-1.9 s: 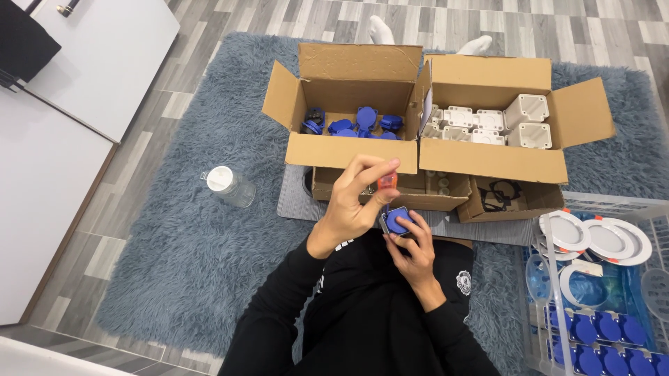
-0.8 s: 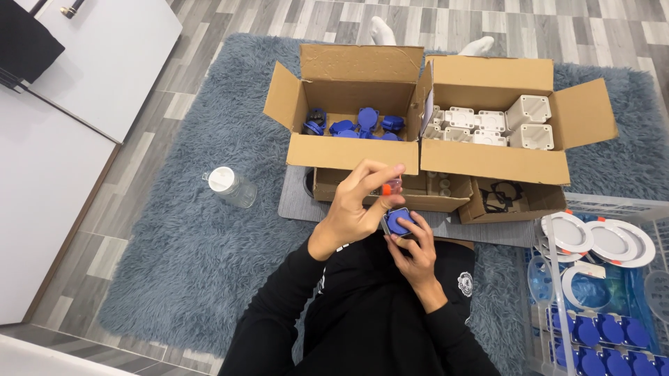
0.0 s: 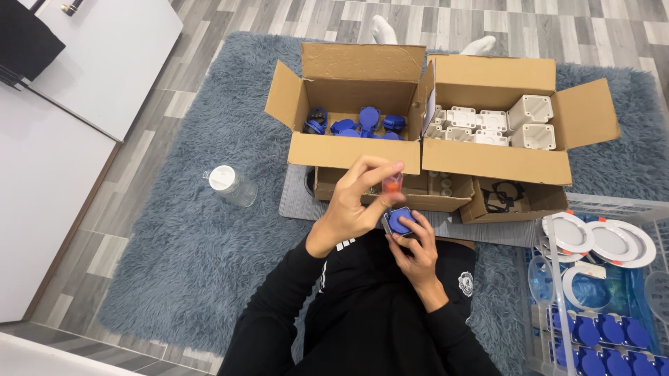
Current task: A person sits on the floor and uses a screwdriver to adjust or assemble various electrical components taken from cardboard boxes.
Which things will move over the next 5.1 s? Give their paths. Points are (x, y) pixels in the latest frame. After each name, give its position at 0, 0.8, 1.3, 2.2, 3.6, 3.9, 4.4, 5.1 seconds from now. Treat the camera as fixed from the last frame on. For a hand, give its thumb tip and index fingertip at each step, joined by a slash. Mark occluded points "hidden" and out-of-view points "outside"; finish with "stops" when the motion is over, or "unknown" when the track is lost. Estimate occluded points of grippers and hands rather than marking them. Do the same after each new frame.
orange-handled screwdriver: (392, 186) (411, 292) hidden hidden hidden hidden hidden hidden
white socket box with blue cap: (398, 221) (398, 223) (408, 228) (408, 261) (412, 267) (411, 265) stops
left hand: (404, 197)/(405, 165) (391, 299)/(412, 309) (396, 303)/(411, 310) (398, 272)/(405, 234) (404, 283)/(410, 251) (402, 280)/(405, 239) (400, 275)/(404, 243) (403, 284)/(406, 236)
right hand: (388, 233)/(394, 234) (389, 238)/(404, 228) (403, 241)/(422, 214) (411, 287)/(423, 241) (418, 277)/(417, 242) (409, 285)/(415, 247) (409, 285)/(417, 247) (416, 280)/(423, 241)

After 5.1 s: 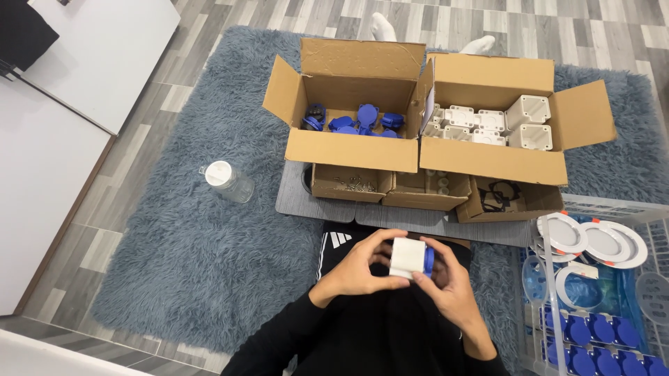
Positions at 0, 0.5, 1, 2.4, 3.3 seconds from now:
white socket box with blue cap: (411, 259) (409, 260) (408, 262) (667, 347) hidden
left hand: (402, 282)/(406, 235) (398, 276)/(403, 242) (398, 271)/(401, 235) (390, 245)/(390, 225) (386, 249)/(386, 228)
right hand: (414, 279)/(422, 240) (410, 288)/(421, 240) (410, 289)/(415, 248) (656, 348)/outside (634, 332)/(634, 325)

